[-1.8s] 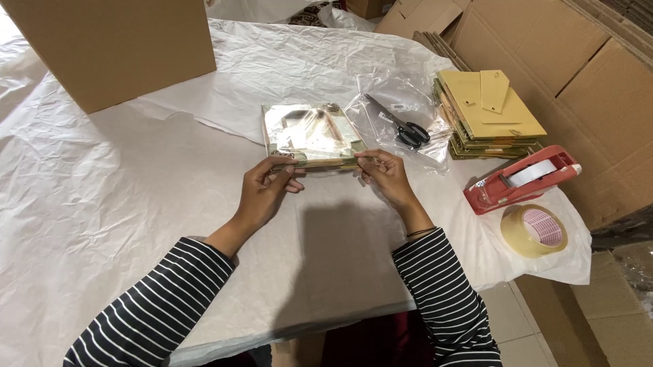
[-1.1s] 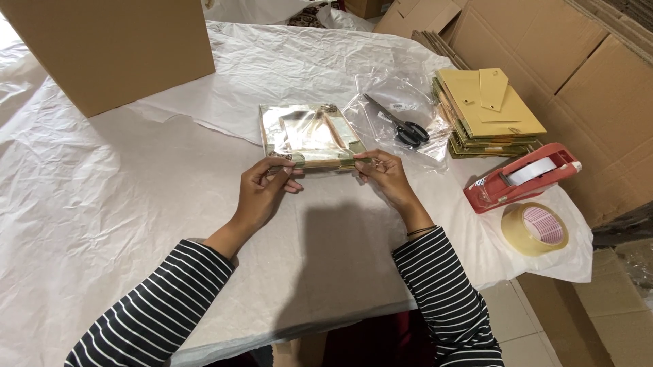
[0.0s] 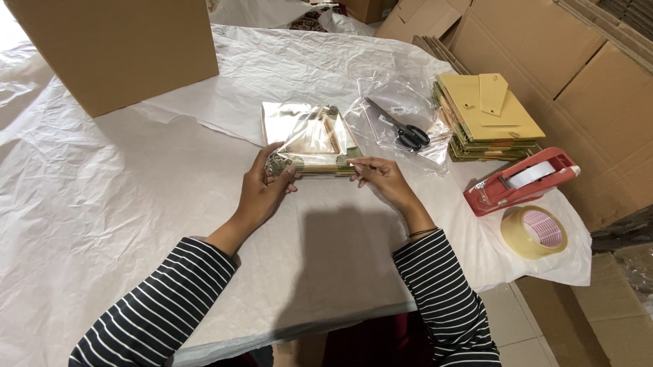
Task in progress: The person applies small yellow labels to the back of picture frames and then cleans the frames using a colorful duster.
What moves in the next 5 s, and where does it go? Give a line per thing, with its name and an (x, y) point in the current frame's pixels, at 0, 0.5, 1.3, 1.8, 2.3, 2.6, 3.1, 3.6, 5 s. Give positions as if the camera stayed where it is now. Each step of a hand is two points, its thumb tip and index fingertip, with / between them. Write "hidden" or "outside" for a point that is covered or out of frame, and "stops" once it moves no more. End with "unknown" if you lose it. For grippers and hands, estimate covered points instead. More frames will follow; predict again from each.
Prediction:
picture frame in clear plastic sleeve: (310, 139) (312, 136) (341, 123) (303, 179) (293, 195) (289, 197) (289, 197) (289, 197) (282, 200)
small yellow printed label: hidden hidden outside outside outside outside hidden hidden (226, 224)
white and blue silica gel packet: hidden hidden outside outside outside outside outside outside (216, 208)
left hand: (291, 169)/(283, 143) (295, 167)/(294, 150) (318, 211)/(319, 174) (261, 162)/(289, 165) (241, 184)/(245, 179) (188, 168)/(181, 171) outside outside (214, 215)/(205, 195)
right hand: (355, 168)/(349, 159) (354, 169)/(355, 161) (385, 155)/(426, 148) (327, 233)/(354, 225) (305, 264)/(309, 230) (352, 186)/(354, 179) (346, 180)/(350, 176) (346, 181)/(351, 178) (324, 198)/(329, 192)

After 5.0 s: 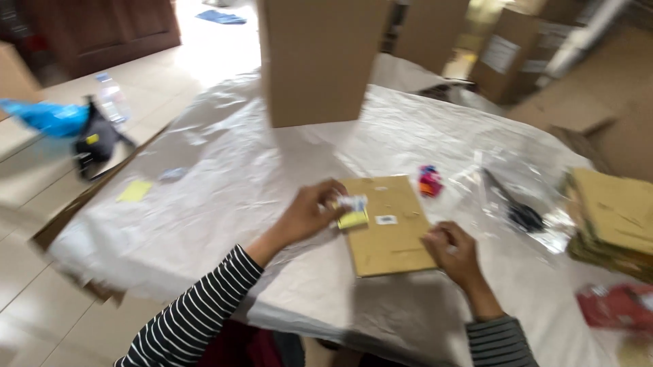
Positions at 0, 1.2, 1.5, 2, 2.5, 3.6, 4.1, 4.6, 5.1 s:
small yellow printed label: (353, 218) (442, 240) (440, 241) (447, 240) stops
white and blue silica gel packet: (352, 203) (446, 231) (445, 233) (463, 246) (421, 274) (411, 256) (409, 260) (409, 261) (404, 249)
left hand: (347, 209)/(346, 192) (398, 277)/(411, 250) (402, 272)/(408, 259) (407, 268)/(404, 265) (406, 267)/(402, 266) (407, 269)/(402, 266) (403, 259)/(408, 257) (402, 252)/(406, 253) (371, 191)/(369, 192)
right hand: (427, 234)/(433, 231) (455, 234)/(452, 225) (454, 242)/(450, 230) (455, 248)/(458, 245) (429, 289)/(425, 290) (418, 279)/(414, 270) (417, 281)/(415, 270) stops

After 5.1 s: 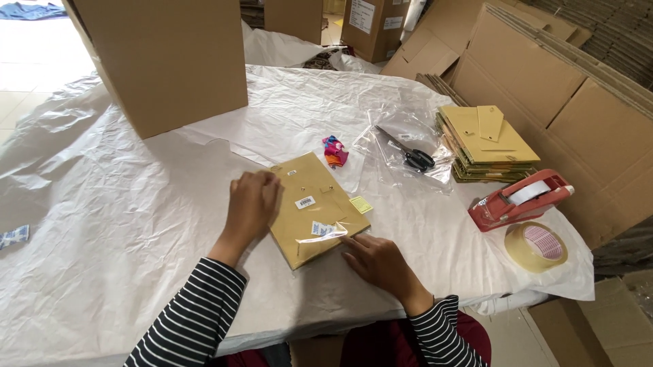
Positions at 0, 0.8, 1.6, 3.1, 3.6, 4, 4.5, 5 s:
small yellow printed label: (361, 205) (361, 205) (365, 206) (353, 237) (353, 251) (346, 245) (336, 236) (330, 226)
left hand: (278, 181)/(277, 183) (224, 159)/(220, 188) (154, 154)/(147, 155) (325, 257)/(330, 241) (330, 239)/(320, 244) (327, 239)/(317, 246) (329, 246)/(323, 245) (329, 244)/(321, 245)
right hand: (345, 255)/(339, 239) (366, 207)/(369, 190) (365, 212)/(353, 195) (362, 246)/(363, 250) (361, 262)/(363, 264) (357, 253)/(355, 261) (348, 250)/(344, 251) (340, 251)/(332, 240)

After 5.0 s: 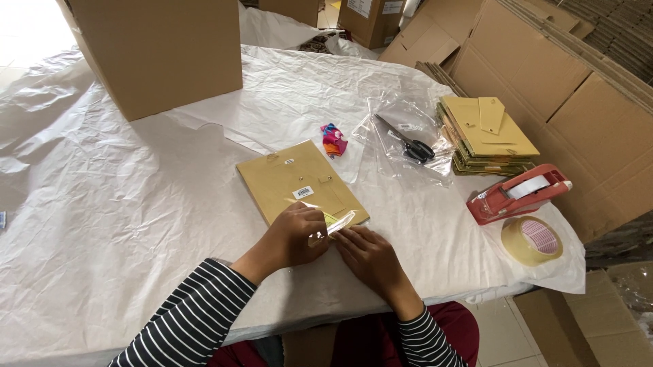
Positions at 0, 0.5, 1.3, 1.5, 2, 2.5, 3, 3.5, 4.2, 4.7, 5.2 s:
picture frame in clear plastic sleeve: (303, 195) (303, 194) (302, 193) (303, 196) (307, 217) (321, 247) (321, 247) (320, 246) (319, 243) stops
small yellow printed label: (329, 219) (332, 219) (332, 219) (332, 219) (323, 249) (329, 285) (328, 286) (326, 284) (326, 284) (327, 284) (333, 283)
white and blue silica gel packet: hidden hidden hidden hidden (307, 242) (314, 275) (312, 274) (311, 273) (311, 272) (312, 271) (317, 270)
left hand: (329, 238)/(320, 240) (327, 239)/(321, 240) (324, 250)/(334, 231) (326, 255)/(332, 238) (323, 289)/(327, 270) (327, 325)/(329, 314) (323, 324)/(327, 315) (319, 323)/(330, 315) (316, 320)/(327, 312) (314, 309)/(309, 308) (311, 301)/(315, 304)
right hand: (339, 246)/(331, 235) (337, 255)/(331, 234) (352, 241)/(359, 208) (353, 239)/(358, 215) (359, 275)/(357, 254) (354, 326)/(363, 305) (351, 318)/(353, 317) (351, 317)/(355, 319) (348, 312)/(355, 315) (343, 308)/(348, 311) (351, 304)/(354, 304)

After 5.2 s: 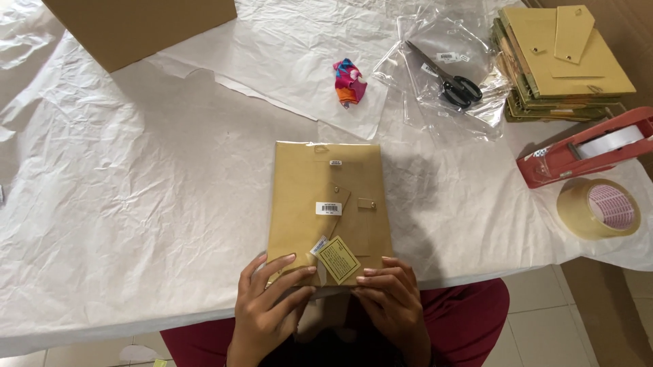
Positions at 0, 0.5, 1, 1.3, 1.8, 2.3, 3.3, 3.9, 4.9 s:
picture frame in clear plastic sleeve: (329, 212) (333, 217) (334, 217) (333, 220) (335, 224) stops
left hand: (306, 289)/(310, 293) (318, 292)/(320, 290) (319, 289)/(312, 295) (316, 292)/(312, 295) (318, 290)/(313, 297) (316, 290)/(313, 297) (317, 294)/(314, 301) stops
right hand: (353, 291)/(355, 292) (356, 294)/(359, 296) (548, 241)/(554, 238) (565, 152)/(599, 155) (558, 156)/(578, 145) (560, 163)/(579, 149) (560, 158)/(555, 177) (564, 156)/(561, 175) (564, 152)/(575, 158)

